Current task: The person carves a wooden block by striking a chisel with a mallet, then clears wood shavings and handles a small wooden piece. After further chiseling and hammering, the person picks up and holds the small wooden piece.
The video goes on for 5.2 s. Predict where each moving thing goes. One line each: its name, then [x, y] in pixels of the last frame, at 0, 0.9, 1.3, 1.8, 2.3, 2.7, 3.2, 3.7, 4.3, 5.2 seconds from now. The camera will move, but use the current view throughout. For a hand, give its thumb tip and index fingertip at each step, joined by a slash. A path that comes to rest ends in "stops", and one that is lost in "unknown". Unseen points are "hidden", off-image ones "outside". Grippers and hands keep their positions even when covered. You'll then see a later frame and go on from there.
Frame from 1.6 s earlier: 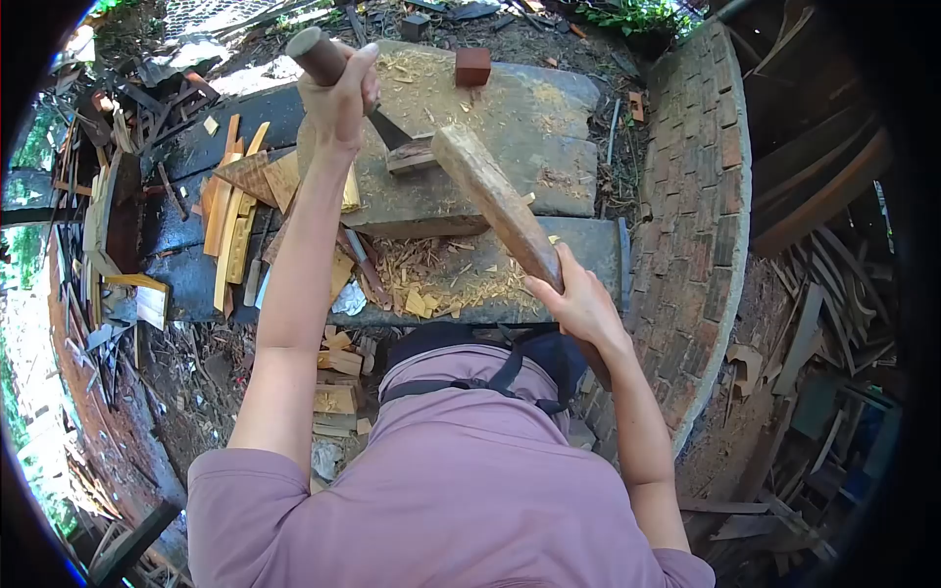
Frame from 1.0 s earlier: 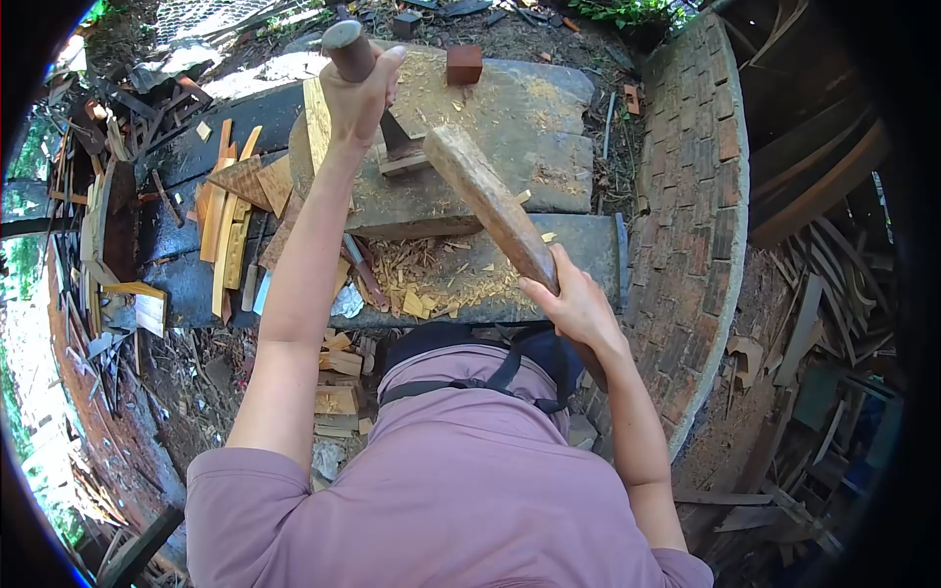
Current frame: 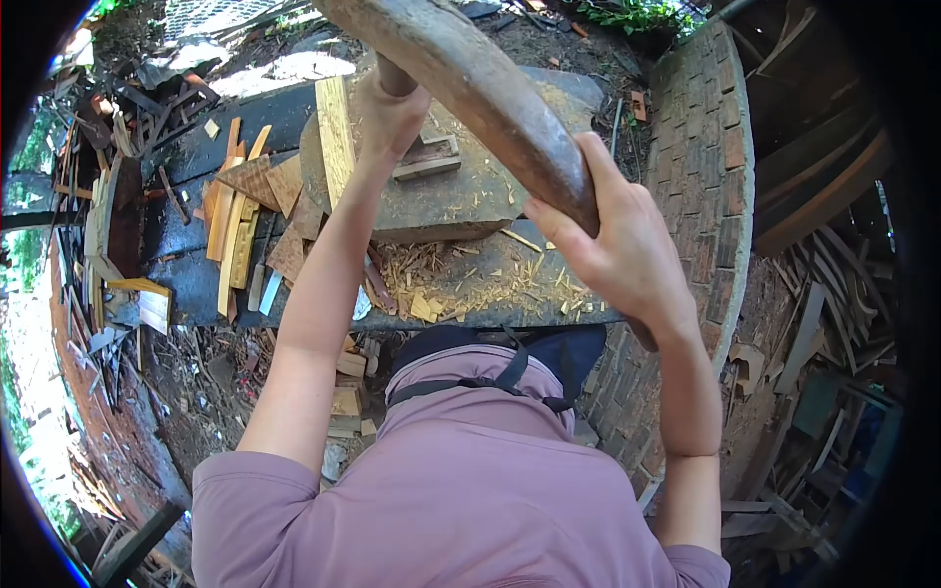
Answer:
chisel with wooden handle: [400, 97] [391, 105] [358, 101] [376, 105] [397, 91] [404, 91] [406, 103] [407, 103] [349, 114] [421, 93]
long wooden club mallet: [537, 144] [520, 232] [522, 235] [560, 226] [562, 218] [536, 132] [558, 165] [527, 239] [540, 247] [583, 223]
left hand: [442, 74]/[430, 79] [428, 82]/[407, 88] [360, 50]/[343, 66] [384, 53]/[372, 68] [426, 46]/[411, 58] [437, 64]/[432, 71] [438, 74]/[428, 80] [442, 74]/[431, 88] [354, 56]/[345, 77] [456, 62]/[441, 71]
right hand: [538, 208]/[564, 159] [533, 276]/[556, 244] [529, 269]/[553, 242] [555, 258]/[567, 246] [557, 258]/[568, 246] [533, 186]/[558, 128] [543, 212]/[559, 178] [536, 285]/[558, 255] [539, 278]/[547, 268] [578, 264]/[585, 248]

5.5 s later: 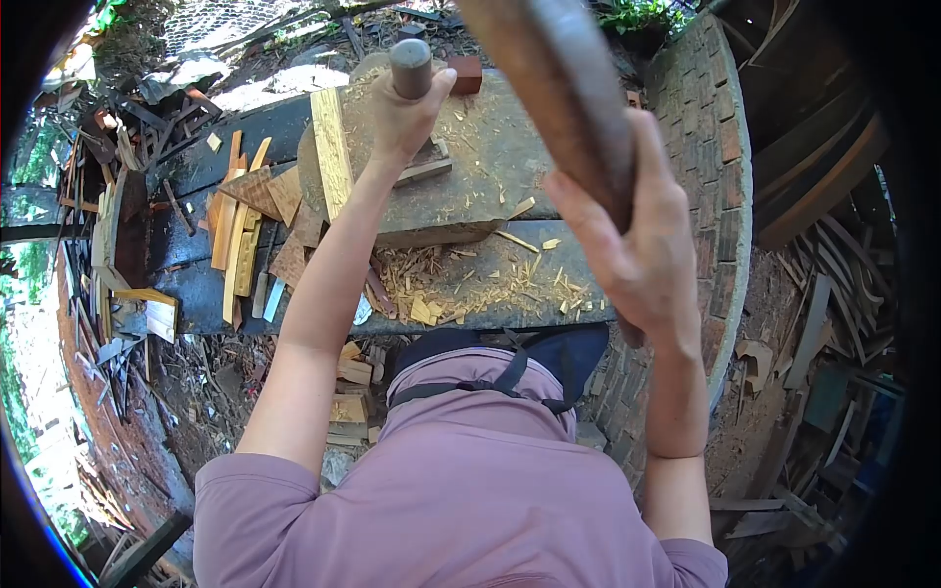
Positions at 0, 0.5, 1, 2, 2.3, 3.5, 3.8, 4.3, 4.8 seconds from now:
chisel with wooden handle: [413, 97] [417, 90] [368, 110] [359, 115] [373, 106] [387, 92] [384, 98] stops
long wooden club mallet: [591, 144] [544, 149] [520, 236] [558, 245] [564, 211] [553, 104] [480, 84] [551, 77] [543, 190]
left hand: [450, 76]/[444, 83] [452, 71]/[451, 75] [384, 66]/[385, 84] [366, 66]/[353, 81] [392, 55]/[380, 68] [412, 52]/[401, 62] [418, 65]/[412, 65] [412, 74]/[402, 80] [412, 70]/[402, 80]
right hand: [568, 174]/[596, 123] [550, 201]/[573, 153] [529, 286]/[554, 256] [556, 277]/[566, 276] [552, 277]/[569, 253] [525, 130]/[547, 91] [469, 122]/[486, 56] [486, 92]/[517, 43] [529, 212]/[550, 188]

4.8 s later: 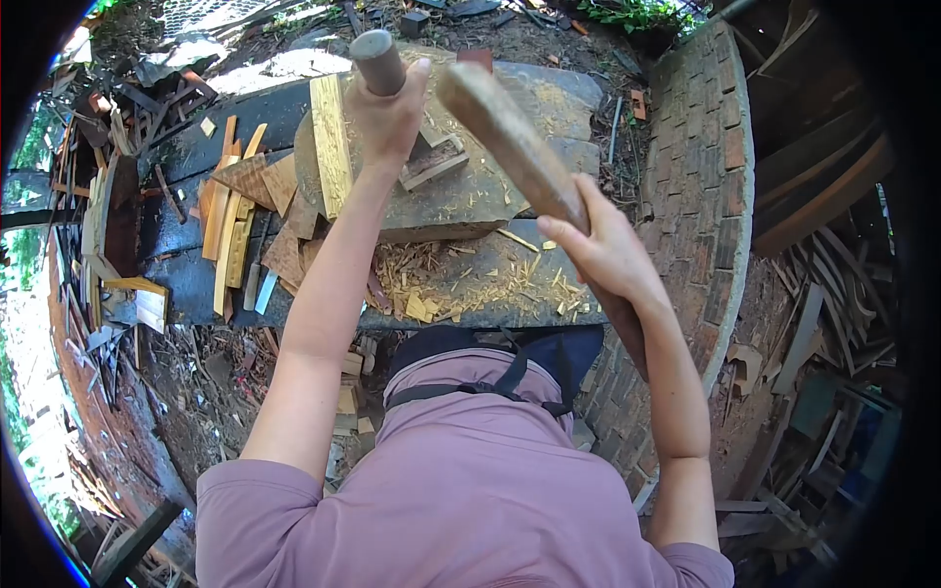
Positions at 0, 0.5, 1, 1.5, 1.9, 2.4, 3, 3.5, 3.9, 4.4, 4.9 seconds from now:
chisel with wooden handle: [394, 97] [367, 101] [354, 105] [400, 95] [409, 89] [400, 91] [412, 105] [387, 114] [353, 112] [344, 136] [353, 153]
long wooden club mallet: [556, 198] [520, 233] [562, 245] [571, 251] [578, 221] [541, 89] [517, 124] [538, 242] [523, 243] [537, 245] [554, 240]
left hand: [424, 62]/[412, 73] [388, 63]/[368, 80] [364, 46]/[346, 66] [425, 47]/[410, 60] [435, 47]/[422, 58] [429, 60]/[423, 71] [456, 64]/[453, 76] [404, 71]/[403, 90] [347, 64]/[340, 82] [317, 96]/[309, 99] [366, 123]/[345, 132]
right hand: [541, 223]/[561, 196] [521, 266]/[546, 231] [553, 253]/[559, 237] [559, 260]/[565, 246] [569, 233]/[573, 220] [521, 129]/[546, 75] [512, 169]/[539, 100] [524, 257]/[542, 234] [520, 271]/[544, 239] [531, 258]/[537, 239] [546, 255]/[549, 239]

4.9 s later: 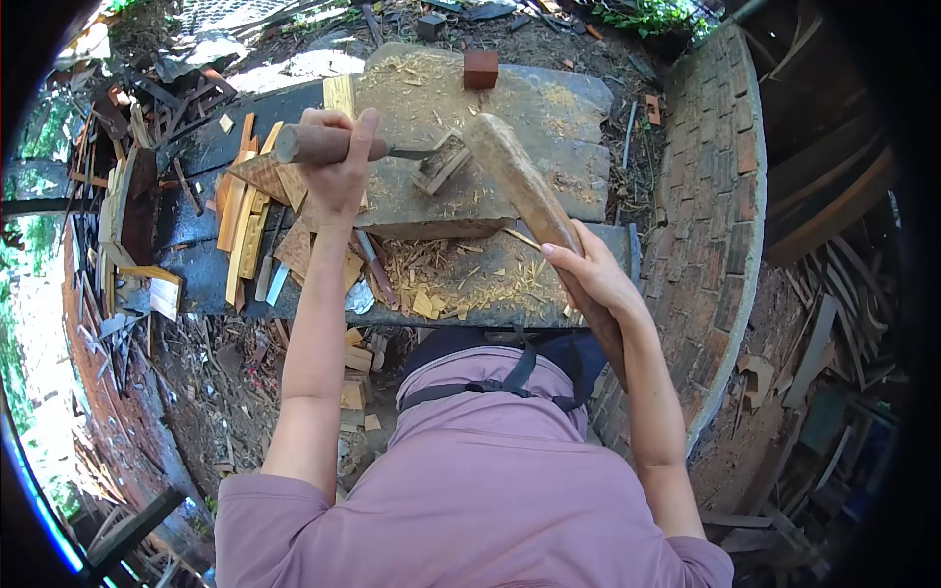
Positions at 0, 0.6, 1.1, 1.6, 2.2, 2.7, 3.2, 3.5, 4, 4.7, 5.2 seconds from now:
chisel with wooden handle: [357, 147] [365, 135] [392, 121] [476, 129] [496, 165] [476, 152] [464, 151] [477, 128] [347, 109] [371, 96] [385, 116]
long wooden club mallet: [554, 235] [585, 237] [580, 240] [591, 233] [638, 205] [603, 205] [655, 187] [635, 190] [642, 204] [636, 212] [664, 154]
small hollowed wooden block: [441, 162] [422, 164] [422, 164] [422, 164] [422, 164] [422, 164] [422, 164] [411, 157] [411, 158] [395, 159] [395, 159]
left hand: [370, 118]/[350, 127] [364, 82]/[366, 109] [405, 85]/[391, 98] [520, 121]/[500, 102] [527, 178]/[524, 150] [512, 161]/[495, 135] [500, 161]/[485, 135] [514, 130]/[500, 107] [355, 71]/[349, 79] [393, 79]/[388, 87] [418, 103]/[411, 100]
right hand: [545, 248]/[550, 235] [576, 254]/[582, 243] [569, 258]/[577, 245] [582, 257]/[586, 239] [615, 296]/[637, 250] [587, 290]/[615, 238] [596, 299]/[636, 242] [594, 286]/[635, 235] [605, 288]/[636, 247] [602, 290]/[625, 260] [602, 264]/[643, 211]

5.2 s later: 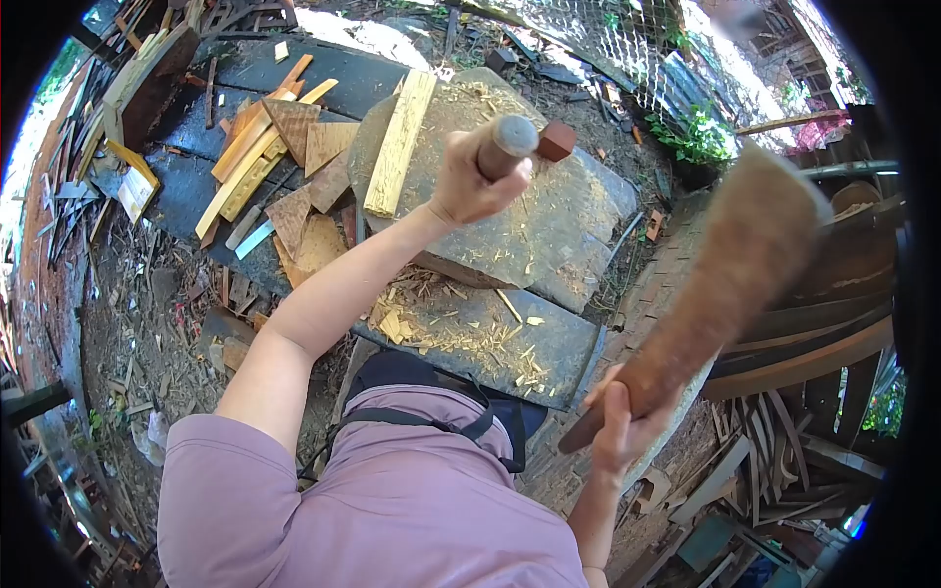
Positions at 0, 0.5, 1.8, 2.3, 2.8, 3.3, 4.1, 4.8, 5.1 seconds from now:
chisel with wooden handle: [490, 157] [532, 225] [441, 121] [422, 184] [403, 179] [380, 180] [426, 137] [493, 127] [494, 130]
long wooden club mallet: [698, 316] [694, 328] [620, 341] [609, 339] [603, 341] [605, 341] stops
small hollowed wooden block: [462, 194] [462, 194] [462, 194] [462, 194] [454, 189] [453, 189] [456, 215] stops
left hand: [527, 165]/[522, 157] [558, 249]/[551, 220] [475, 112]/[472, 115] [453, 184]/[440, 172] [440, 182]/[422, 175] [427, 170]/[413, 153] [478, 136]/[449, 140] [543, 125]/[531, 116] [536, 133]/[525, 126]
right hand: [616, 379]/[660, 348] [599, 385]/[641, 352] [583, 394]/[621, 371] [577, 388]/[607, 369] stops

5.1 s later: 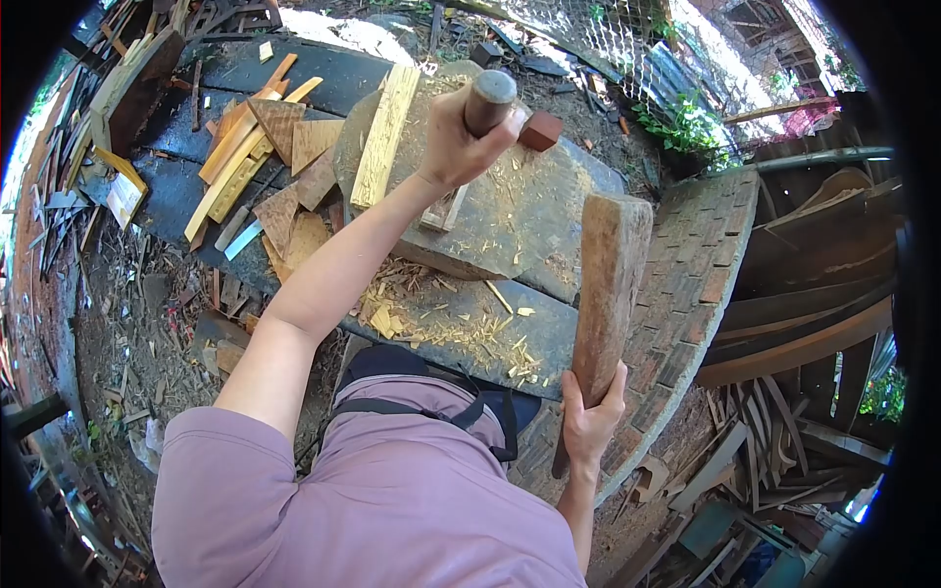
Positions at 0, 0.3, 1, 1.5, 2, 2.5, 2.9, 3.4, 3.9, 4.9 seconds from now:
chisel with wooden handle: [476, 121] [495, 148] [517, 168] [508, 189] [429, 111] [459, 128] [475, 131] [518, 162] [533, 168] [462, 123]
long wooden club mallet: [601, 326] [632, 297] [626, 273] [613, 290] [610, 311] [608, 316] [616, 298] [682, 265] [624, 267] [577, 329]
small hollowed wooden block: [444, 203] [444, 203] [444, 203] [407, 184] [451, 203] stops
left hand: [519, 121]/[508, 115] [541, 144]/[529, 140] [566, 175]/[551, 157] [559, 207]/[546, 188] [467, 64]/[458, 77] [493, 105]/[483, 117] [513, 115]/[503, 116] [562, 153]/[551, 139] [581, 167]/[565, 152] [507, 104]/[491, 119]
right hand: [566, 374]/[597, 354] [582, 360]/[617, 335] [585, 326]/[627, 294] [577, 345]/[600, 329] [574, 357]/[599, 342] [572, 359]/[596, 347] [576, 351]/[603, 334] [601, 328]/[631, 298] [594, 324]/[626, 302] [553, 363]/[579, 344]

